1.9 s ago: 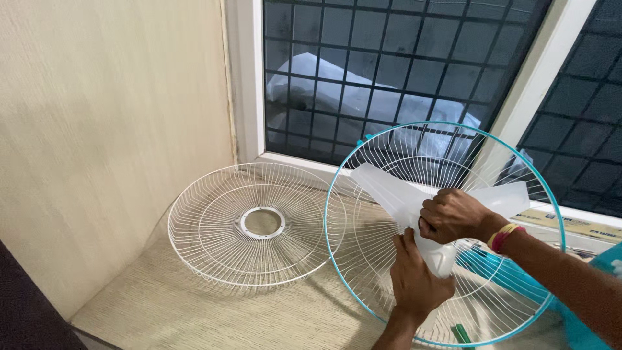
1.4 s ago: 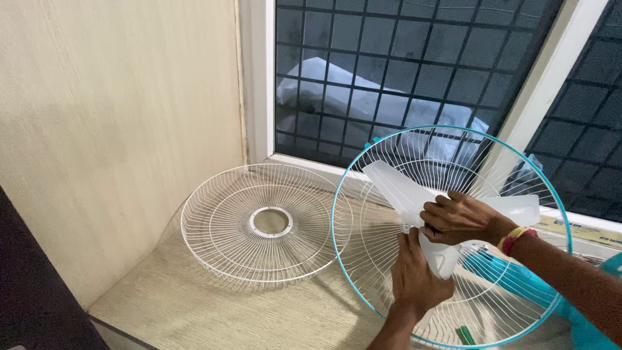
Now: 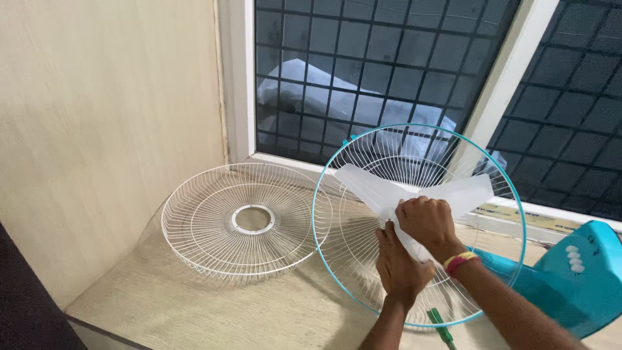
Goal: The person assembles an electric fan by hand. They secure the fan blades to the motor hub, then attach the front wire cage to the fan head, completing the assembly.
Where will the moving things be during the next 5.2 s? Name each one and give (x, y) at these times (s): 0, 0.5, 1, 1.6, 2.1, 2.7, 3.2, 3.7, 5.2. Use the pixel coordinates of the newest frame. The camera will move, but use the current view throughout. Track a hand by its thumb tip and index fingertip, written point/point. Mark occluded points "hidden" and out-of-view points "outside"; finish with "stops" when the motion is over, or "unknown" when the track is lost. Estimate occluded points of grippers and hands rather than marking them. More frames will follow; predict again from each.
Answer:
translucent three-blade propeller: (408, 204) (412, 208) (410, 207) (411, 205) (406, 203) (409, 209) (419, 220) (415, 218) (411, 222)
black blade locking cap: hidden hidden (409, 216) (414, 209) (409, 209) (412, 218) (424, 228) (419, 224) (413, 227)
left hand: (428, 258)/(387, 220) (417, 272)/(389, 221) (392, 270)/(387, 211) (429, 252)/(375, 214) (403, 255)/(379, 203) (391, 268)/(385, 205) (407, 283)/(391, 214) (417, 280)/(384, 219) (417, 283)/(381, 232)
right hand: (403, 205)/(417, 218) (403, 212)/(421, 215) (401, 222)/(408, 202) (404, 203)/(423, 217) (398, 205)/(414, 208) (403, 215)/(420, 217) (409, 227)/(436, 232) (408, 217)/(425, 232) (406, 234)/(424, 223)

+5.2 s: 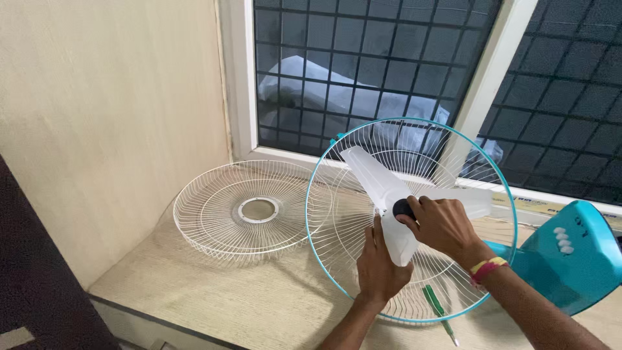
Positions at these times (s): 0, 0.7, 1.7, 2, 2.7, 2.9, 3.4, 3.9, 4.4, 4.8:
teal table fan body: (510, 261) (510, 261) (510, 261) (510, 261) (491, 256) (488, 259) (486, 260) (468, 243) stops
left hand: (408, 259)/(375, 215) (307, 259)/(298, 229) (268, 251)/(270, 240) (308, 234)/(310, 237) (301, 213)/(302, 213) (298, 204)/(299, 207) (298, 181)/(311, 184) (311, 150)/(336, 153) (336, 154)/(346, 154) (329, 155)/(338, 157)
right hand: (398, 216)/(415, 206) (420, 257)/(430, 251) (471, 233)/(475, 227) (523, 175)/(517, 171) (509, 202)/(500, 203) (505, 209)/(498, 209) (490, 178)/(496, 163) (358, 136)/(341, 128) (349, 133)/(340, 135) (361, 128)/(352, 130)

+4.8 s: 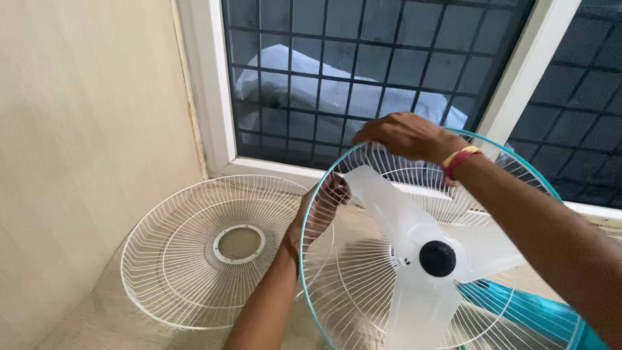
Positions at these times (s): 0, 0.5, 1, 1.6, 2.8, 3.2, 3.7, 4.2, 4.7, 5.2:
translucent three-blade propeller: (433, 255) (435, 261) (439, 273) (440, 285) (457, 280) stops
black blade locking cap: (437, 259) (439, 265) (443, 279) (443, 290) (462, 286) stops
teal table fan body: (539, 316) (556, 323) (576, 342) outside (591, 349) stops
teal-rimmed rear wire guard: (440, 261) (438, 264) (434, 274) (430, 281) (423, 259) (418, 268) (420, 258) (418, 249) (412, 259) (413, 255)
left hand: (327, 177)/(338, 179) (322, 186)/(336, 182) (316, 192)/(328, 188) (317, 213)/(327, 204) outside/(538, 343) outside/(510, 292) outside/(528, 301) (534, 349)/(550, 300) (530, 335)/(523, 278) (501, 306)/(521, 275)
right hand: (369, 141)/(356, 142) (472, 138)/(453, 134) (576, 217)/(567, 208) (598, 262)/(593, 249) (616, 273)/(586, 262) outside outside (615, 281)/(609, 251) (579, 273)/(591, 232) (600, 291)/(608, 288)

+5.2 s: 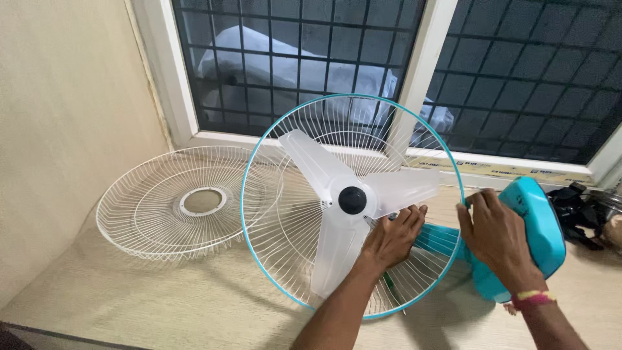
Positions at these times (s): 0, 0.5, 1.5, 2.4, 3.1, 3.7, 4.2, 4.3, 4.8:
white wire front grille: (202, 202) (202, 202) (202, 202) (202, 202) (202, 202) (206, 209) (191, 169) (191, 166) (206, 166)
left hand: (410, 232)/(422, 207) (406, 234)/(421, 208) (405, 236)/(423, 211) (359, 317)/(371, 307) (232, 247)/(213, 234) (236, 252)/(226, 255) (210, 237)/(212, 236) (213, 236)/(219, 237) (282, 274)/(287, 243)
right hand: (464, 208)/(471, 206) (475, 262)/(469, 243) (430, 321)/(414, 299) (423, 292)/(429, 284) (447, 275)/(452, 273) (394, 270)/(397, 263) (382, 268)/(386, 258) (367, 264)/(371, 252) (264, 263)/(276, 236)

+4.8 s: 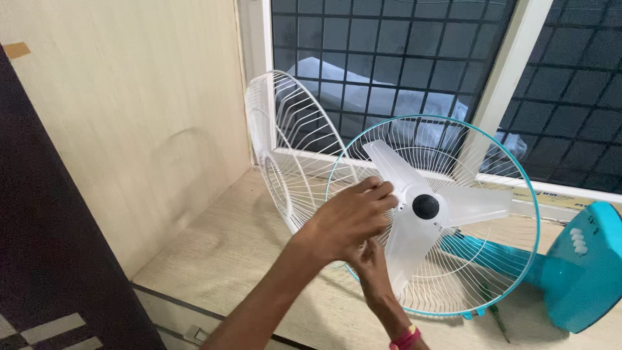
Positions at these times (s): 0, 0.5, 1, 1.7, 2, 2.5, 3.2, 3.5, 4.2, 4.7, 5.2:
white wire front grille: (290, 170) (320, 200) (370, 205) (434, 198) (431, 199) (425, 200) (423, 201) (422, 198) (423, 198) (420, 198) (405, 190)
translucent three-blade propeller: (424, 204) (424, 204) (424, 204) (424, 204) (424, 204) (424, 204) (424, 204) (424, 204) (417, 201) (414, 200) (402, 194)
black blade locking cap: (426, 206) (426, 206) (426, 206) (426, 206) (426, 206) (426, 206) (426, 206) (426, 206) (417, 202) (415, 201) (403, 195)
teal table fan body: (528, 267) (528, 267) (528, 267) (528, 267) (528, 267) (528, 267) (528, 267) (528, 267) (506, 252) (509, 253) (503, 255)
teal-rimmed rear wire guard: (431, 215) (431, 215) (431, 215) (431, 215) (431, 215) (431, 215) (431, 215) (431, 215) (422, 211) (420, 209) (408, 202)
left hand: (357, 258)/(364, 233) (260, 173)/(241, 167) (261, 219)/(283, 215) (332, 199)/(321, 183) (331, 204)/(319, 189) (330, 204)/(317, 190) (329, 209)/(316, 200) (344, 201)/(315, 197) (350, 204)/(315, 199) (338, 219)/(321, 216) (321, 207)/(317, 209)
right hand: (339, 251)/(345, 233) (450, 236)/(433, 245) (499, 244)/(477, 248) (525, 227)/(541, 226) (518, 226)/(542, 226) (507, 223)/(534, 230) (509, 223)/(533, 221) (514, 215)/(536, 204) (512, 155)/(512, 147) (525, 181)/(505, 183) (507, 178)/(506, 177)

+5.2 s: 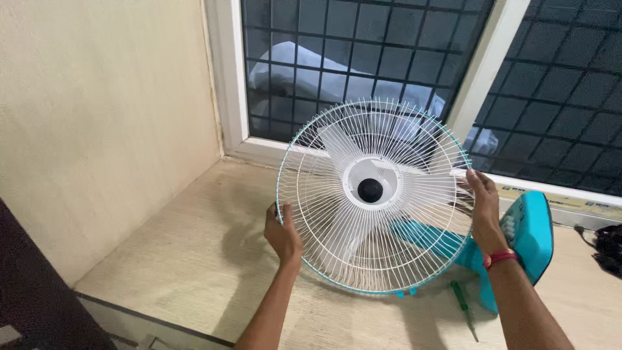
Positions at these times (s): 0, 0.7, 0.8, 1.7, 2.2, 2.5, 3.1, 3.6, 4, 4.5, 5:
green screwdriver: (464, 306) (464, 306) (456, 293) (454, 279) (449, 273) stops
left hand: (287, 203)/(284, 205) (373, 294)/(373, 302) (393, 308)/(388, 308) (391, 286)/(417, 279) (402, 287)/(416, 267) (405, 298)/(415, 266) (405, 298)/(415, 265) (402, 294)/(414, 265) (400, 292)/(414, 266) (400, 291)/(414, 266) (396, 288)/(415, 267)
right hand: (472, 174)/(471, 173) (463, 307)/(463, 283) (453, 302)/(453, 282) (461, 278)/(458, 263) (455, 274)/(454, 264) stops

